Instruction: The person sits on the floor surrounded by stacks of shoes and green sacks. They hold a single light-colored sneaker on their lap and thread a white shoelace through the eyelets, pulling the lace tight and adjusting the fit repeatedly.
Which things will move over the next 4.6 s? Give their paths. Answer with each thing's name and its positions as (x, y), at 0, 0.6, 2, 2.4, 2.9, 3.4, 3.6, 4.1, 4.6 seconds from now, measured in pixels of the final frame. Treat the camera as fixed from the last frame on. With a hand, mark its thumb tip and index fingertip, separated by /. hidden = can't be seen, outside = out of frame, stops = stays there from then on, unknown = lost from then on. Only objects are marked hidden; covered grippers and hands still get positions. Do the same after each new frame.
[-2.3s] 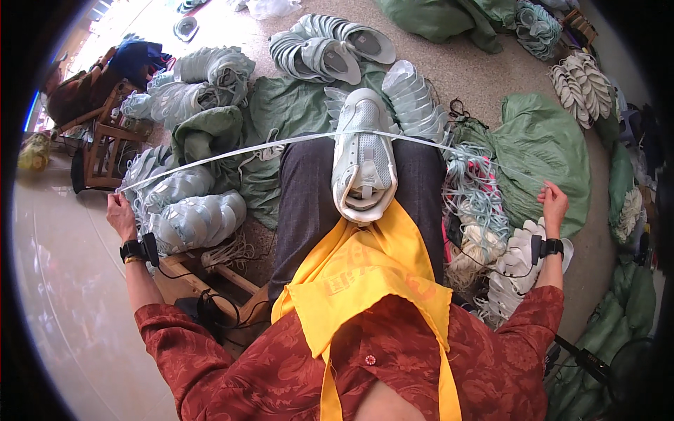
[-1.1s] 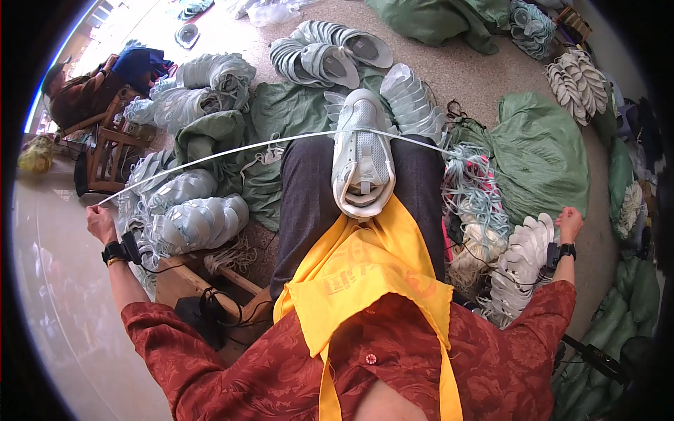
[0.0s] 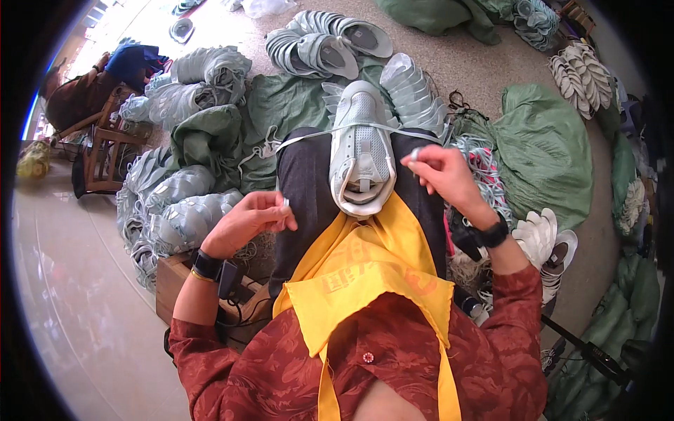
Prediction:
left hand: (287, 208)/(282, 217) (329, 133)/(324, 135) (347, 126)/(341, 124) (346, 127)/(335, 126) (353, 130)/(342, 126) (373, 133)/(348, 121) (371, 134)/(349, 122) (373, 134)/(348, 124) (367, 142)/(347, 126)
right hand: (411, 166)/(408, 165) (389, 119)/(385, 110) (380, 126)/(378, 122) (379, 122)/(384, 120) (378, 137)/(383, 124) (387, 136)/(384, 124) (387, 135)/(383, 128) stops

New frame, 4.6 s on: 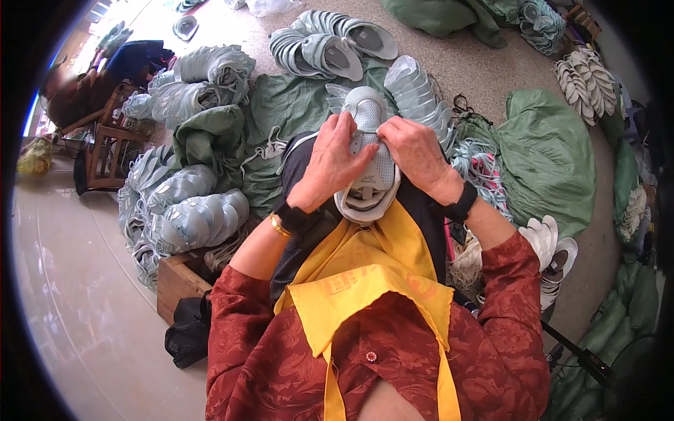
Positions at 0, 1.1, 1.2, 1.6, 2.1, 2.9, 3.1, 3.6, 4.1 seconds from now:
white flat shoelace: (368, 132) (358, 134) (358, 134) (358, 133) (357, 134) (352, 130) (349, 126) (360, 130) (360, 133)
left hand: (372, 148)/(352, 131) (348, 140)/(350, 125) (347, 140)/(352, 124) (346, 140)/(349, 127) (345, 141)/(348, 129) (346, 122)/(340, 127) (347, 126)/(339, 125) (350, 139)/(351, 128) (353, 138)/(350, 131)
right hand: (387, 139)/(387, 137) (362, 140)/(361, 134) (362, 141)/(360, 135) (355, 140)/(361, 136) (350, 140)/(361, 135) (354, 135)/(362, 133) (355, 135)/(362, 135) (364, 137)/(367, 133) (364, 137)/(368, 136)

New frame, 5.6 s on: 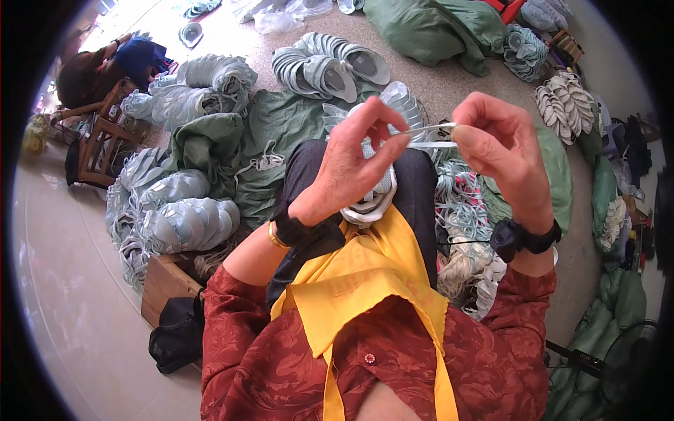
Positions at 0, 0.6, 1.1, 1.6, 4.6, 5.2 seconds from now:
white flat shoelace: (423, 134) (429, 108) (416, 101) (400, 129) (390, 143) (357, 150)
left hand: (404, 141)/(396, 130) (421, 112)/(417, 114) (413, 100)/(410, 102) (401, 111)/(398, 113) (340, 162)/(326, 158) (230, 189)/(221, 198)
right hand: (456, 130)/(458, 136) (446, 91)/(439, 81) (446, 74)/(431, 65) (413, 93)/(407, 96) unknown

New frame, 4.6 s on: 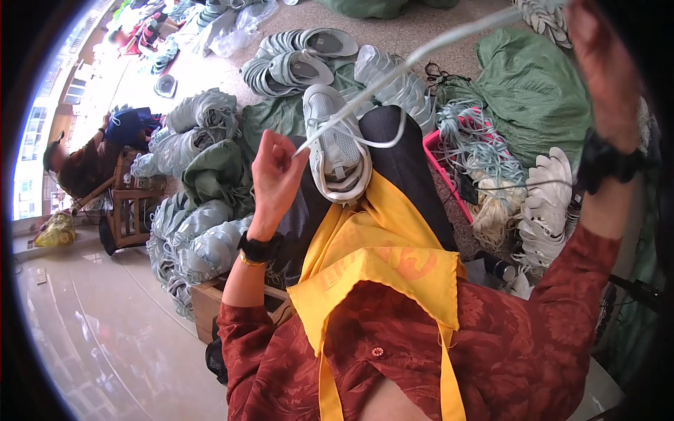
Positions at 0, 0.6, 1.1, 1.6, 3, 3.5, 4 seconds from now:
white flat shoelace: (347, 113) (327, 131) (330, 125) (332, 127) (332, 126) (336, 128) (335, 134)
left hand: (305, 151)/(288, 152) (232, 208)/(227, 218) (313, 132)/(305, 135) (318, 125)/(315, 128) (316, 127)/(314, 126) (327, 143)/(317, 143) (327, 150)/(317, 153)

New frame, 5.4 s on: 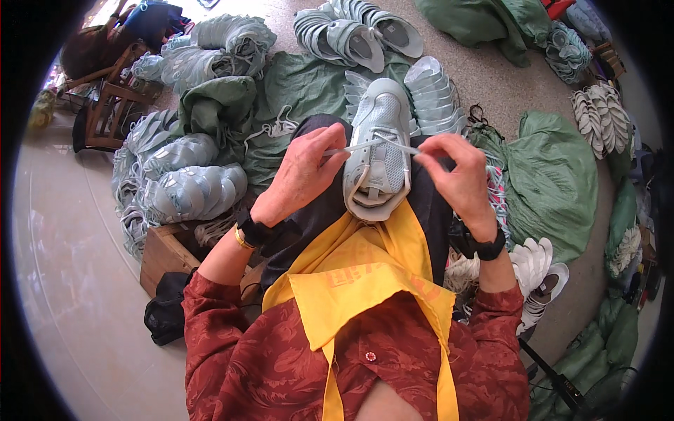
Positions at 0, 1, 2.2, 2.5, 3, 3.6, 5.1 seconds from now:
left hand: (345, 153)/(335, 147) (296, 146)/(291, 141) (143, 172)/(141, 172) (136, 180)/(135, 182) (134, 171)/(133, 173) (238, 165)/(234, 168) (353, 138)/(350, 139)
right hand: (424, 152)/(430, 147) (456, 167)/(457, 164) (538, 227)/(538, 223) (537, 232)/(537, 227) (534, 233)/(531, 234) (488, 198)/(483, 191) (412, 139)/(415, 136)

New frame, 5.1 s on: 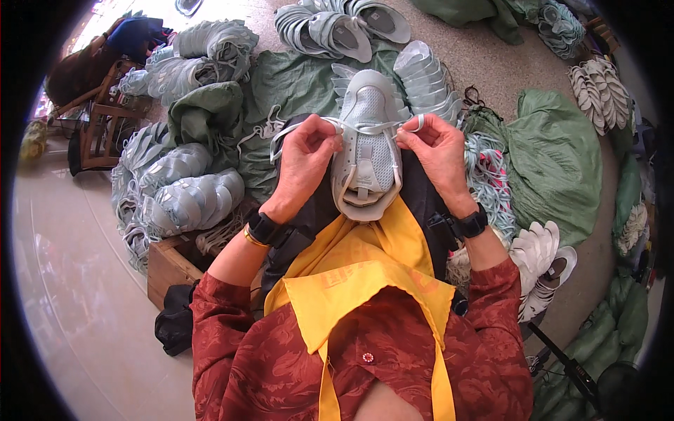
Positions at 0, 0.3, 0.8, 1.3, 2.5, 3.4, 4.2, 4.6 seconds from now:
white flat shoelace: (370, 127) (370, 127) (368, 128) (370, 127) (371, 128) (357, 135) (406, 130) (401, 132)
left hand: (339, 136)/(337, 137) (340, 135)/(335, 137) (340, 132)/(336, 132) (348, 137)/(342, 136) (351, 140)/(346, 136) (348, 145)/(346, 136) (343, 143)/(339, 139) (364, 149)/(358, 143)
right hand: (402, 131)/(405, 128) (399, 132)/(404, 130) (393, 137)/(399, 136) (393, 138)/(397, 135) (400, 141)/(400, 131) (364, 143)/(367, 136) (549, 115)/(531, 125) (497, 126)/(466, 133)

